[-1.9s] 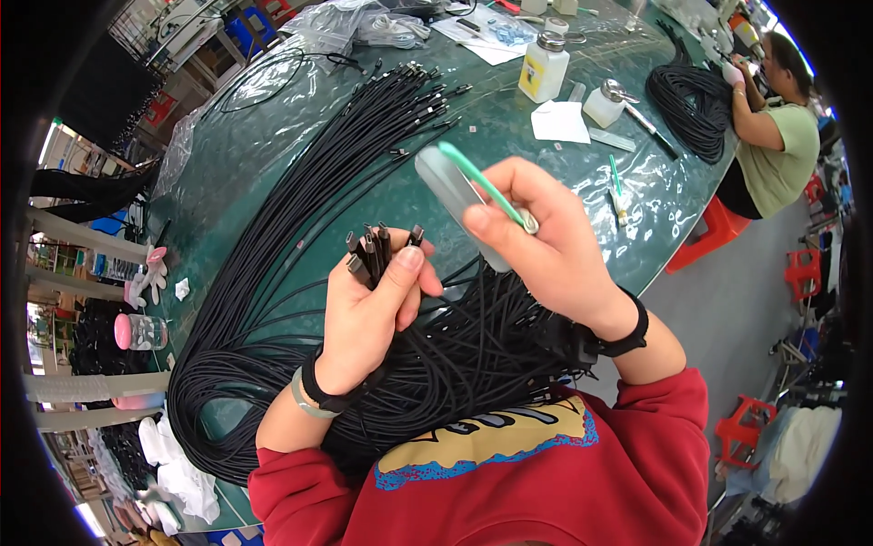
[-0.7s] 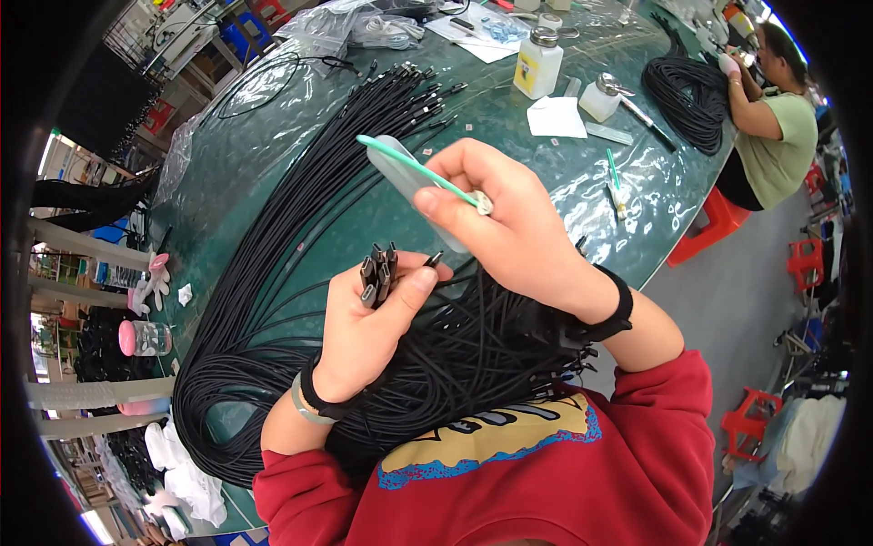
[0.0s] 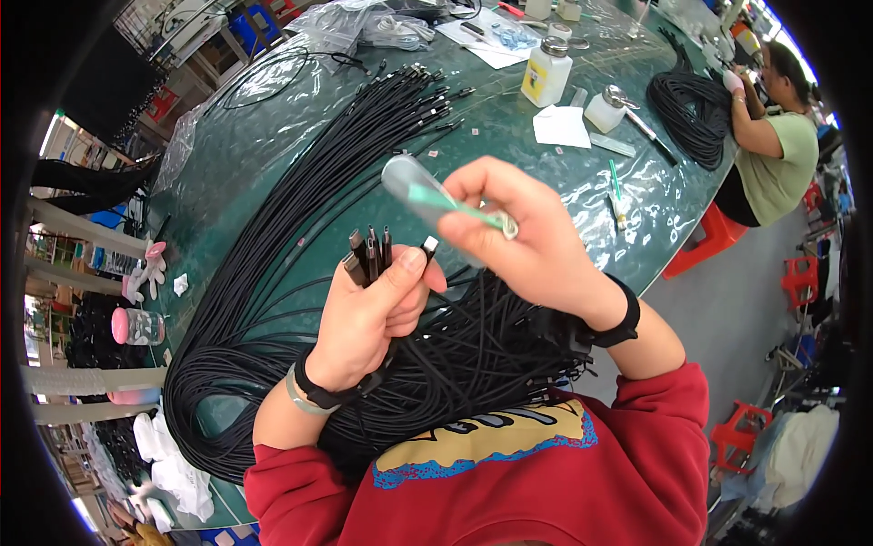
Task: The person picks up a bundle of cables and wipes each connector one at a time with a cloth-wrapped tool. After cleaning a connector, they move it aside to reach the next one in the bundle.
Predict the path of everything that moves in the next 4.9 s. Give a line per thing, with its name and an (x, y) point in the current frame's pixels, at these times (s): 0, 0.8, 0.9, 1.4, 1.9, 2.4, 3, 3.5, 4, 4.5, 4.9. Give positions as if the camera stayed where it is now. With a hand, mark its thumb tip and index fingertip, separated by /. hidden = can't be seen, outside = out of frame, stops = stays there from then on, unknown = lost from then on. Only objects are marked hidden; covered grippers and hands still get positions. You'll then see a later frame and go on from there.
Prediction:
bundle of black cables: (372, 262) (375, 247) (371, 251) (374, 291) (383, 300) (375, 272) (393, 282) (376, 276) (370, 247) (367, 252) (380, 246)
green cloth-wrapped tool: (462, 209) (517, 202) (528, 195) (479, 256) (454, 262) (505, 212) (421, 207) (454, 225) (427, 252) (463, 253) (488, 148)
flat grey file: (428, 205) (480, 212) (490, 213) (451, 239) (443, 226) (470, 216) (413, 193) (435, 200) (411, 210) (443, 226) (468, 166)
left hand: (413, 252)/(435, 285) (405, 220)/(442, 214) (408, 235)/(441, 229) (431, 274)/(444, 259) (434, 284)/(447, 276) (416, 254)/(434, 265) (435, 274)/(449, 279) (418, 263)/(436, 274) (409, 252)/(433, 279) (419, 252)/(436, 255) (422, 228)/(438, 218)
right hand: (448, 225)/(451, 207) (489, 225)/(496, 213) (496, 225)/(500, 215) (471, 258)/(471, 243) (461, 249)/(463, 234) (482, 229)/(480, 215) (434, 223)/(438, 208) (451, 216)/(454, 199) (428, 238)/(434, 207) (464, 247)/(466, 222) (475, 175)/(476, 165)

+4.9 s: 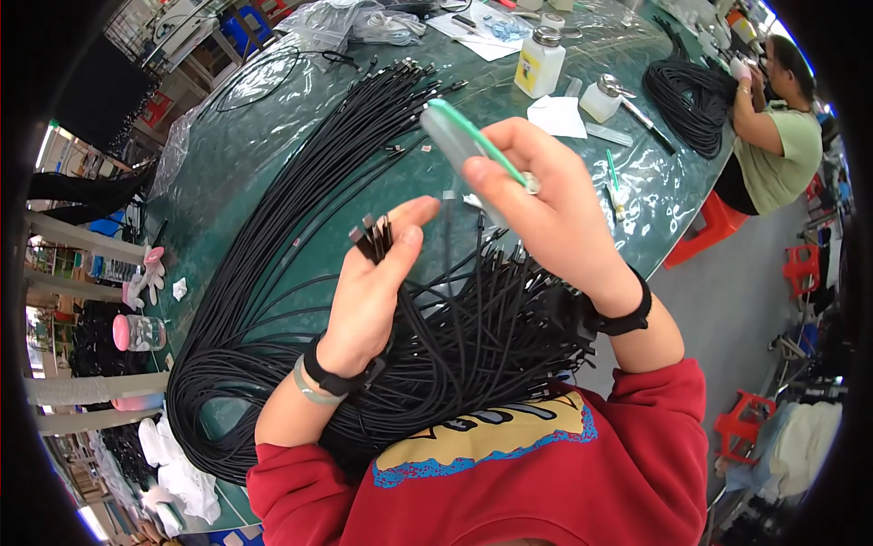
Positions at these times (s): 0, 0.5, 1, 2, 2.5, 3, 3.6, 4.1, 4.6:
bundle of black cables: (375, 243) (361, 245) (374, 269) (414, 310) (373, 266) (396, 281) (377, 259) (357, 252) (381, 249)
green cloth-wrapped tool: (483, 142) (518, 182) (514, 202) (417, 217) (495, 237) (431, 181) (438, 250) (477, 256) (492, 147)
flat grey file: (462, 161) (485, 203) (485, 220) (414, 201) (456, 227) (414, 191) (413, 209) (445, 230) (470, 171)
left hand: (418, 224)/(434, 214) (385, 229)/(425, 224) (416, 252)/(433, 246) (455, 297)/(464, 294) (397, 243)/(420, 272) (431, 268)/(445, 291) (412, 245)/(430, 282) (396, 238)/(419, 256) (412, 231)/(433, 215)
right hand: (470, 169)/(471, 159) (494, 205)/(497, 202) (492, 223)/(491, 217) (428, 219)/(434, 201) (471, 235)/(470, 221) (426, 200)/(432, 186) (429, 224)/(434, 198) (461, 243)/(463, 216) (472, 178)/(482, 173)

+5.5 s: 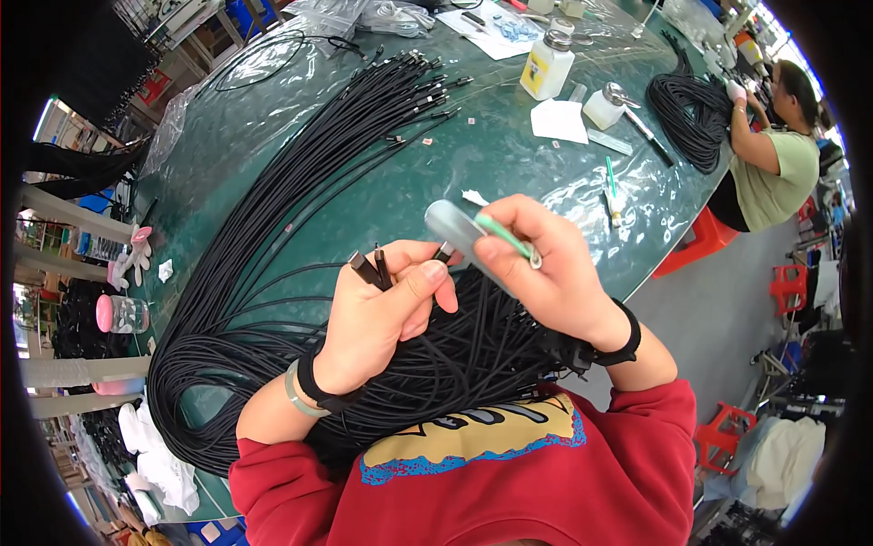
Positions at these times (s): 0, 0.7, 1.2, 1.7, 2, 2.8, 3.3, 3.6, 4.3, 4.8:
bundle of black cables: (378, 272) (383, 281) (389, 288) (373, 257) (373, 263) (402, 285) (390, 280) (383, 268) (377, 239) (383, 239)
green cloth-wrapped tool: (509, 238) (460, 286) (530, 185) (552, 217) (494, 251) (401, 227) (426, 254) (454, 163) (542, 210) (537, 201)
flat grey file: (472, 246) (443, 240) (477, 206) (490, 229) (462, 236) (410, 207) (431, 228) (442, 187) (503, 207) (497, 226)
left hand: (435, 265)/(450, 257) (441, 281)/(453, 271) (435, 271)/(438, 248) (416, 240)/(446, 245) (423, 250)/(446, 265) (444, 273)/(458, 275) (441, 269)/(458, 258) (429, 258)/(453, 274) (411, 221)/(437, 211) (409, 232)/(431, 240)
right hand: (482, 245)/(480, 232) (457, 250)/(451, 224) (489, 200)/(480, 187) (497, 226)/(490, 207) (472, 249)/(469, 220) (422, 213)/(426, 197) (445, 236)/(448, 214) (447, 191)/(456, 169) (510, 214)/(513, 186) (499, 221)/(505, 208)

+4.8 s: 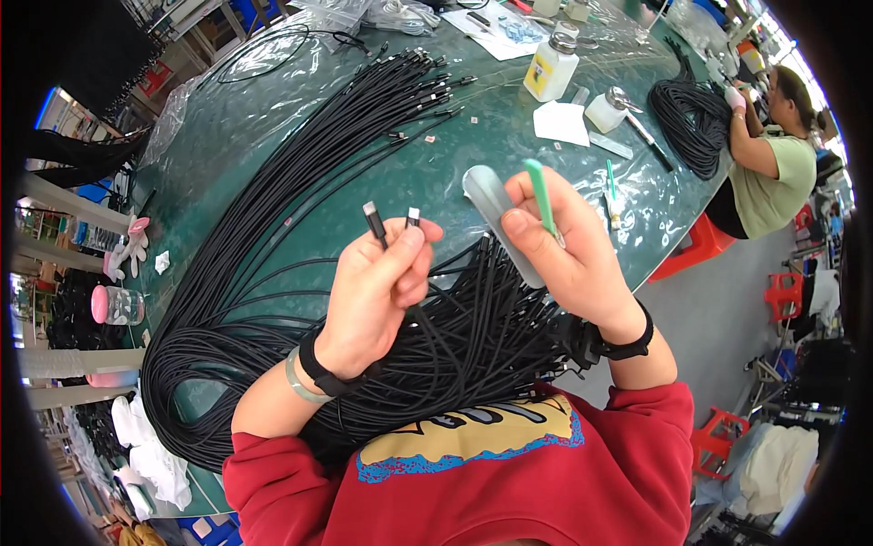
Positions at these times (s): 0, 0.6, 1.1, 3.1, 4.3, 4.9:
bundle of black cables: (387, 233) (421, 288) (427, 285) (397, 246) (448, 259) (455, 287)
green cloth-wrapped tool: (543, 201) (423, 248) (407, 194) (499, 263) (506, 265) (442, 267)
flat grey file: (502, 224) (420, 223) (414, 186) (474, 229) (481, 254) (441, 228)
left hand: (414, 227)/(435, 236) (455, 281)/(468, 281) (454, 288)/(467, 281) (426, 239)/(438, 268) (444, 276)/(459, 267) (451, 293)/(460, 285)
right hand: (504, 219)/(510, 206) (435, 234)/(439, 212) (426, 210)/(434, 190) (486, 233)/(494, 206) (482, 260)/(487, 239) (452, 242)/(459, 219)

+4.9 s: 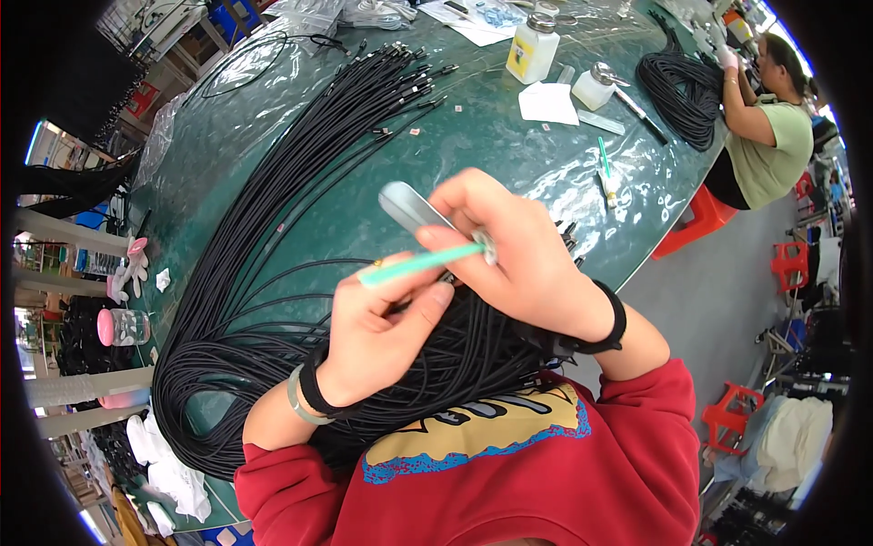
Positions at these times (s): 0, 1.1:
bundle of black cables: (443, 280) (404, 232)
green cloth-wrapped tool: (427, 261) (508, 219)
flat grey file: (423, 221) (467, 222)
left hand: (439, 286)/(447, 277) (388, 238)/(414, 250)
right hand: (435, 234)/(440, 210) (470, 220)/(472, 206)

